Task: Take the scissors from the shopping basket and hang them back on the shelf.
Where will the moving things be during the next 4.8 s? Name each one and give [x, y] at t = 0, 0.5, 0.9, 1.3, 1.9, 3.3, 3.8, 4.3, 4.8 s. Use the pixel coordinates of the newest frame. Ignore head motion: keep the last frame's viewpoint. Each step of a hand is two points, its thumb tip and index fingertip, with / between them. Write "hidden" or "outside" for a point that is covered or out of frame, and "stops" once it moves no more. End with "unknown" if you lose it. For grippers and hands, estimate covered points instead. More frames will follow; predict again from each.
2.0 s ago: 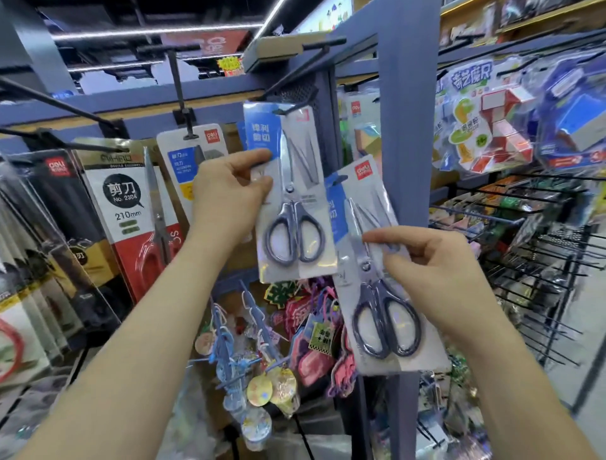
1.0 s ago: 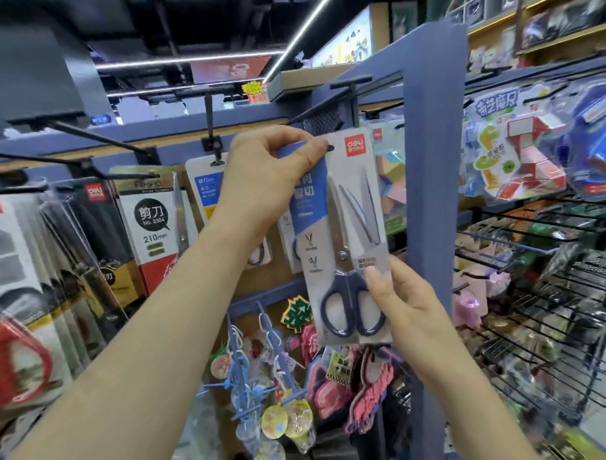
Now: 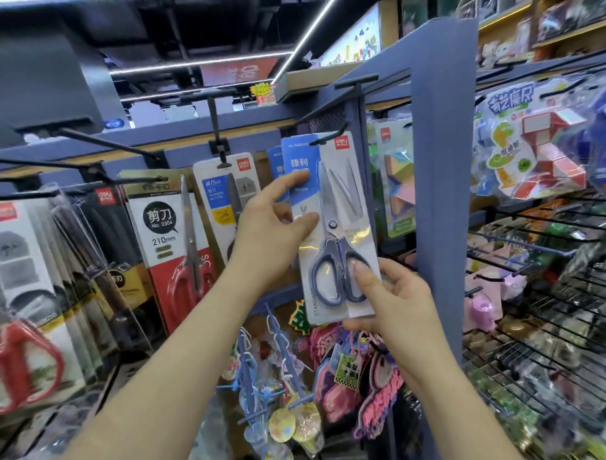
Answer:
navy scissors in blue-white pack: [332, 226] [300, 207] [307, 208] stops
left hand: [314, 212]/[307, 169] [282, 210]/[287, 174] [297, 260]/[313, 251] outside outside outside outside outside outside
right hand: [358, 263]/[348, 258] [360, 297]/[354, 273] [406, 327]/[389, 325] outside outside outside outside outside outside

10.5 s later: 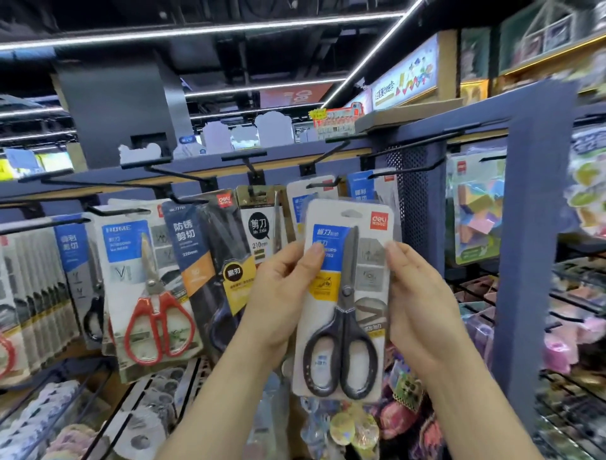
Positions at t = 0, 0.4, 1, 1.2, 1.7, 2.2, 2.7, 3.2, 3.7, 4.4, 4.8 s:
black scissors in white, blue and yellow pack: [345, 300] [351, 278] [303, 270] [314, 265] [338, 261] [331, 261] [316, 241] [318, 191] hidden hidden hidden
black scissors in white, blue and yellow pack: hidden hidden [385, 276] [394, 295] [408, 291] [398, 294] [390, 320] [377, 287] [346, 259] [337, 249] [321, 237]
left hand: [323, 246]/[339, 239] [322, 236]/[337, 232] [291, 232]/[309, 196] [302, 227]/[313, 181] [333, 187]/[329, 174] [320, 220]/[300, 173] [303, 221]/[296, 186] [358, 214]/[361, 215] [339, 170]/[336, 168] [311, 201]/[299, 181] [290, 252]/[305, 233]
right hand: [388, 244]/[361, 243] [386, 213]/[367, 216] [362, 205]/[377, 186] [375, 186]/[380, 204] [360, 174]/[365, 184] [349, 180]/[357, 197] [348, 220]/[349, 226] [369, 163]/[386, 215] [354, 170]/[357, 171] [351, 260]/[343, 262] [336, 244]/[338, 246]

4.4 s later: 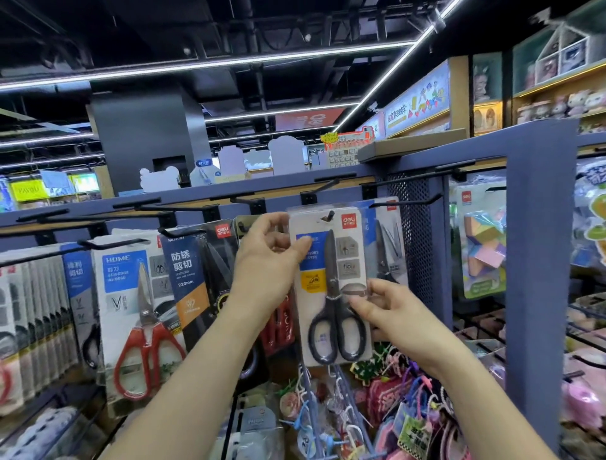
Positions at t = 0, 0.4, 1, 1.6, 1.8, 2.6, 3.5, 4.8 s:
black scissors in white, blue and yellow pack: [331, 285] [320, 269] [314, 269] stops
left hand: [305, 235]/[294, 214] [285, 285]/[301, 266] outside outside outside outside outside outside
right hand: [349, 295]/[341, 296] [336, 274]/[338, 278] [471, 425]/[455, 412] unknown

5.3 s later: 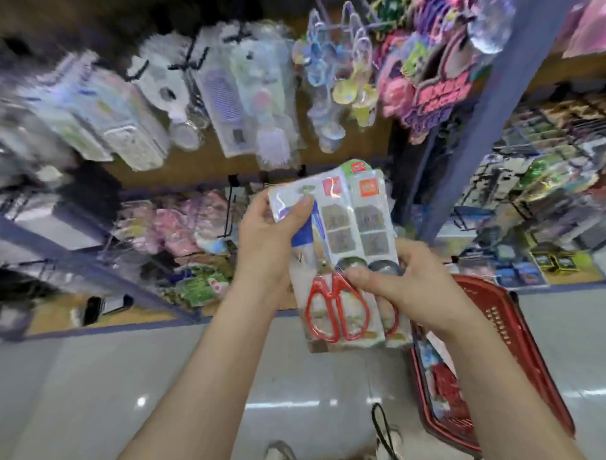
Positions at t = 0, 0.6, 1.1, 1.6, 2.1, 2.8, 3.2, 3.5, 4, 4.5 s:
red scissors in white HOME pack: [325, 261] outside outside outside outside outside outside hidden hidden hidden
red scissors in white HOME pack: [374, 248] [30, 138] outside outside outside outside outside outside outside outside
pale green child scissors in green pack: [355, 168] outside outside outside outside outside outside outside outside outside
left hand: [312, 202]/[304, 194] outside outside outside outside outside outside outside outside outside
right hand: [348, 271]/[348, 264] outside outside outside outside outside outside outside outside outside

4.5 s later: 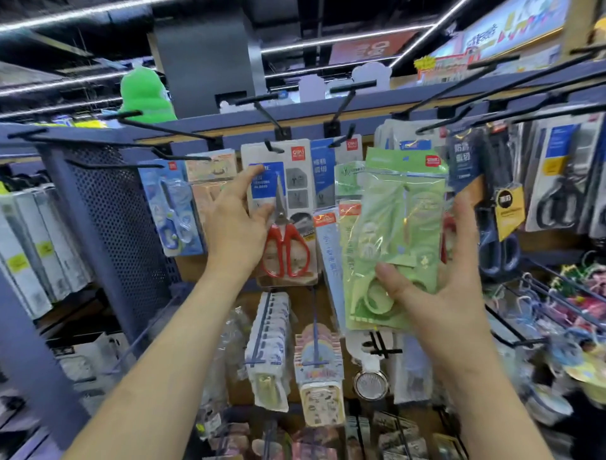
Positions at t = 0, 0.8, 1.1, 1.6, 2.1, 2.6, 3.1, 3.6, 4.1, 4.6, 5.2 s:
pale green child scissors in green pack: [400, 232] [230, 309] [185, 284] [168, 227] [177, 236] [172, 227] [166, 230] [172, 223] [170, 225] [214, 208] [153, 159]
lime green scissors in clear pack: [352, 256] [252, 411] [182, 389] [164, 325] [176, 333] [167, 326] [167, 325] [163, 320] [180, 315] [209, 247] [166, 257]
child scissors in light blue pack: [329, 261] hidden hidden hidden hidden hidden hidden hidden hidden hidden [198, 231]
left hand: [270, 199]/[260, 162] [204, 249]/[204, 240] [168, 207]/[180, 212] [155, 151]/[155, 151] [160, 166]/[158, 150] [160, 148]/[169, 145] [157, 159]/[152, 145] [167, 144]/[177, 143] [162, 171]/[140, 146] [199, 190]/[196, 166] [154, 172]/[154, 175]
right hand: [371, 267]/[447, 189] [225, 346]/[253, 259] [172, 316]/[209, 236] [166, 261]/[170, 234] [182, 265]/[175, 250] [178, 262]/[166, 248] [176, 260]/[162, 249] [176, 257]/[157, 249] [181, 254]/[170, 257] [224, 240]/[213, 205] [175, 261]/[218, 185]

